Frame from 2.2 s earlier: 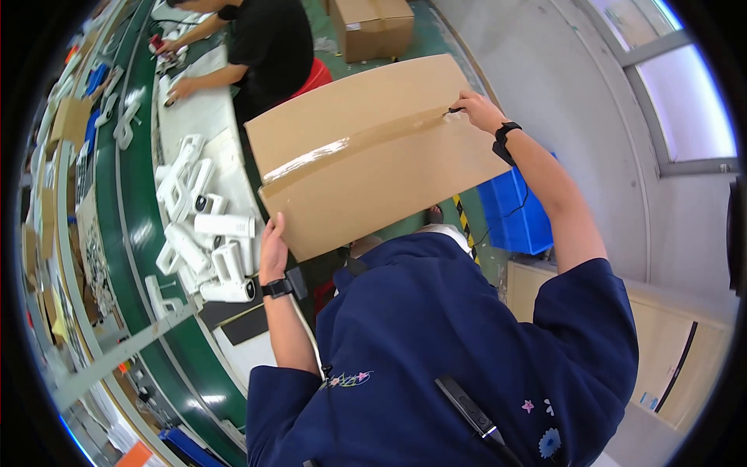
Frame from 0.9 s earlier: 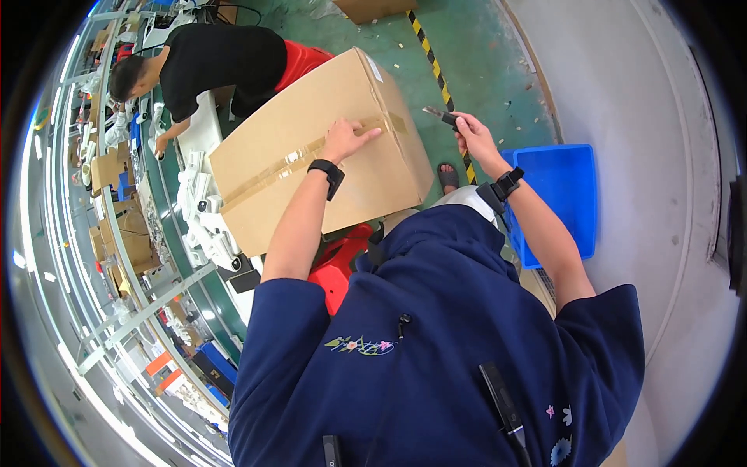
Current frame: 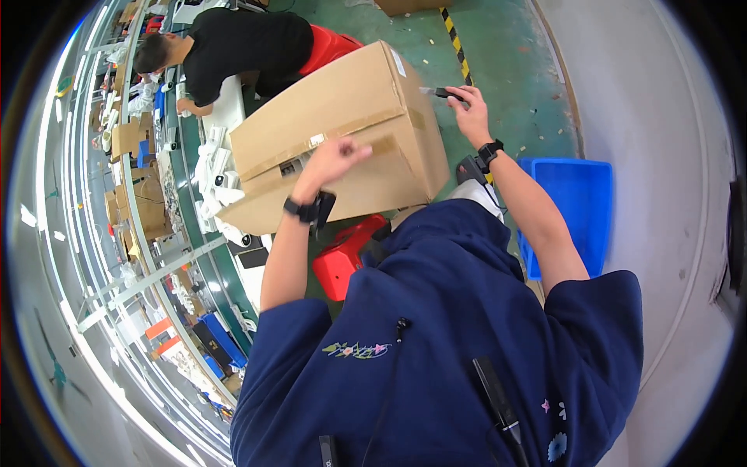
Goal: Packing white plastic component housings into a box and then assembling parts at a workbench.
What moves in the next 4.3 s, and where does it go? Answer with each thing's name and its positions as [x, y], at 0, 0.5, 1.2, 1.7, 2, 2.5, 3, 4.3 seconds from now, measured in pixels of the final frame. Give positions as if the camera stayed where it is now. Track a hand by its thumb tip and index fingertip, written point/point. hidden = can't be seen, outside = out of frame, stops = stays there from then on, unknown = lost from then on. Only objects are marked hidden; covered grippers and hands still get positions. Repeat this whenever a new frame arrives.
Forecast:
large cardboard box of white housings: [333, 146] [332, 136] [314, 151] [305, 139] [314, 157] [266, 223] [259, 303] [249, 229]
black utility knife: [445, 93] [418, 127] [444, 73] [399, 148] [409, 146] [397, 194] [393, 285] [165, 322]
left hand: [368, 155]/[356, 160] [372, 129]/[379, 141] [307, 70]/[314, 74] [338, 48]/[330, 49] [353, 59]/[347, 65] [270, 255]/[275, 254] [303, 321]/[298, 319] [258, 262]/[270, 254]
right hand: [449, 102]/[446, 91] [428, 131]/[425, 116] [443, 77]/[452, 70] [408, 154]/[411, 141] [417, 153]/[419, 143] [410, 199]/[402, 199] [393, 289]/[396, 279] [167, 322]/[163, 317]

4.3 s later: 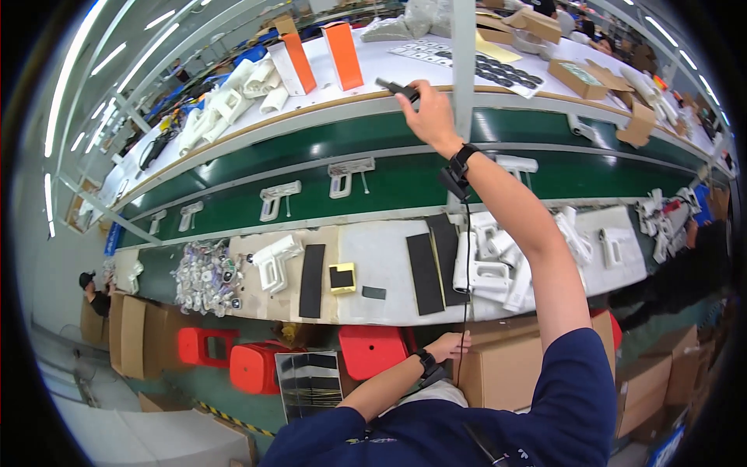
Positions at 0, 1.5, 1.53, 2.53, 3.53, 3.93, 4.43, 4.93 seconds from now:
large cardboard box of white housings: [531, 368] [546, 405] [547, 406] [552, 396] [548, 403] [536, 407] [515, 441] [524, 440]
left hand: [470, 336]/[469, 341] [537, 399]/[554, 380] [537, 399]/[555, 382] [547, 330]/[566, 302] [513, 406]/[491, 389] [488, 439]/[481, 436] outside [534, 395]/[531, 375]
right hand: [399, 97]/[413, 87] [539, 442]/[552, 442] [540, 443]/[556, 443] outside outside outside outside outside

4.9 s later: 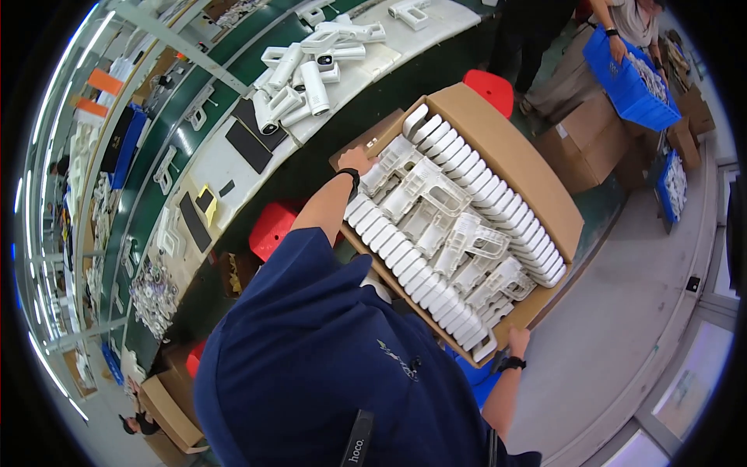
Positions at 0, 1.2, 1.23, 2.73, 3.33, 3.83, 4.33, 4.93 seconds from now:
large cardboard box of white housings: [455, 228] [406, 157] [405, 160] [317, 149] stops
yellow backing sheet with black foam pads: [206, 184] [206, 184] [206, 184] [207, 206] [210, 207] [193, 228] [197, 224] [193, 177]
open white housing with wiring: [191, 116] [191, 116] [191, 116] [191, 116] [216, 91] [199, 158] [213, 168] [213, 168]
small black foam pad: hidden hidden hidden hidden hidden hidden [165, 208] [161, 163]
left hand: [380, 162]/[361, 148] [318, 102]/[315, 88] [314, 105]/[310, 91] [195, 218]/[194, 219] [200, 194]/[195, 203] [172, 221]/[173, 217] [170, 215]/[173, 216] [169, 168]/[171, 168]
right hand: [511, 325]/[514, 328] [458, 253]/[463, 257] [458, 256]/[462, 259] [217, 171]/[220, 164] [206, 111]/[212, 89] [190, 181]/[189, 159] [176, 196]/[174, 193] [172, 161]/[171, 161]

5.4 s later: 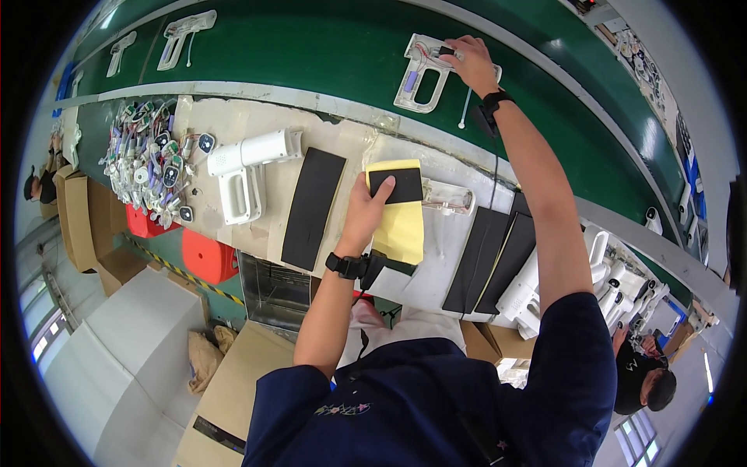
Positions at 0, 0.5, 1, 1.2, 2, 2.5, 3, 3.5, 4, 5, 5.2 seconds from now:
yellow backing sheet with black foam pads: [397, 208] [399, 204] [395, 240] [376, 262] [364, 307] [342, 319] [366, 309] [377, 308] [382, 308] [369, 327] [392, 313]
open white housing with wiring: [435, 67] [435, 67] [435, 67] [435, 67] [435, 67] [435, 67] [435, 67] [435, 67] [435, 67] [509, 121] [517, 134]
white plastic housing cover: [250, 163] [250, 163] [250, 163] [250, 163] [250, 163] [280, 138] [490, 77] [502, 90] [495, 87] [506, 109] [516, 120]
small black foam pad: [447, 51] [459, 69] [459, 69] [459, 69] [459, 69] [459, 69] hidden hidden hidden hidden hidden
small black foam pad: [411, 173] [414, 166] [427, 76] [426, 86] hidden hidden hidden hidden hidden hidden hidden
left hand: [391, 179]/[386, 177] [396, 174]/[385, 164] [390, 215]/[382, 203] [369, 239]/[363, 228] [356, 287]/[350, 276] [331, 303]/[330, 295] [365, 286]/[364, 278] [379, 286]/[376, 277] [383, 283]/[380, 277] [372, 302]/[361, 282] [395, 290]/[401, 280]
right hand: [442, 56]/[443, 45] [417, 166]/[410, 160] [444, 80]/[426, 73] [448, 89]/[424, 83] [351, 120]/[332, 112] [314, 130]/[295, 92] [516, 90]/[508, 56] [514, 102]/[514, 65] [523, 69]/[525, 76] [521, 134]/[523, 125] [515, 142]/[504, 145]

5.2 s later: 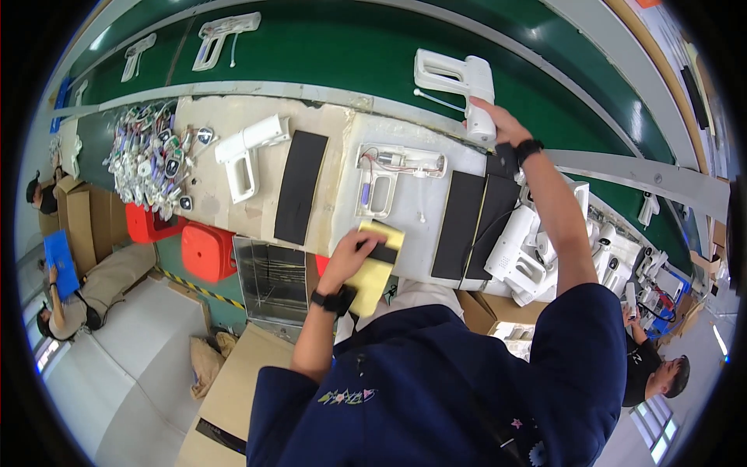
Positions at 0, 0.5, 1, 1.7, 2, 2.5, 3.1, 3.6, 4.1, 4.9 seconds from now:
yellow backing sheet with black foam pads: [373, 266] [403, 204] [404, 283] [395, 248] [371, 273] [336, 283] [312, 306] [289, 249] [301, 191] [302, 186]
open white housing with wiring: [466, 86] [441, 162] [422, 164] [460, 65] [467, 54] [474, 70] stops
white plastic housing cover: [469, 81] [456, 156] [427, 165] [468, 61] [473, 51] [476, 65] stops
small black foam pad: hidden hidden hidden hidden hidden [343, 253] [313, 276] [315, 142] [277, 14] [266, 26]
left hand: [375, 242]/[380, 234] [447, 240]/[430, 214] [430, 229]/[424, 225] [392, 200]/[403, 208] [356, 243]/[368, 236] [330, 267]/[311, 234] [308, 297]/[307, 283] [280, 222]/[282, 216] [297, 178]/[289, 182] [300, 176]/[291, 179]
right hand: [471, 100]/[465, 107] [482, 202]/[430, 168] [453, 159]/[425, 155] [470, 67]/[460, 76] [490, 70]/[484, 76] [363, 256]/[357, 241] [319, 285]/[317, 270] [321, 150]/[321, 140] [272, 18]/[275, 10] [268, 28]/[266, 21]

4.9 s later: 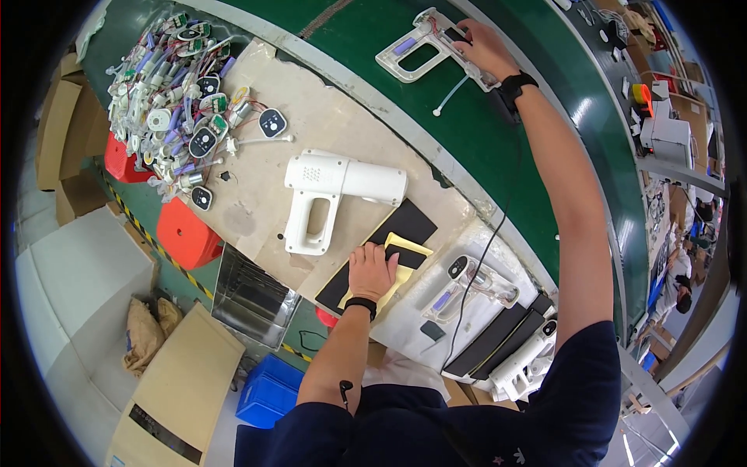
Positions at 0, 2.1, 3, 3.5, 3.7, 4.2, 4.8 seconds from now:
yellow backing sheet with black foam pads: [394, 269] [401, 266] [401, 268] [402, 266] [401, 269] [397, 274] [424, 402]
white plastic housing cover: [336, 188] [481, 57] [486, 83] [488, 87] [491, 100] [461, 120] [461, 120]
left hand: [396, 255]/[381, 250] [399, 250]/[382, 243] [397, 254]/[381, 247] [398, 253]/[383, 246] [400, 255]/[385, 248] [400, 254]/[385, 252] [434, 382]/[426, 375]
right hand: [457, 41]/[458, 28] [514, 82]/[524, 53] [519, 73]/[517, 61] [516, 81]/[516, 91] [527, 85]/[526, 99] [501, 234]/[497, 218] [447, 393]/[455, 380]

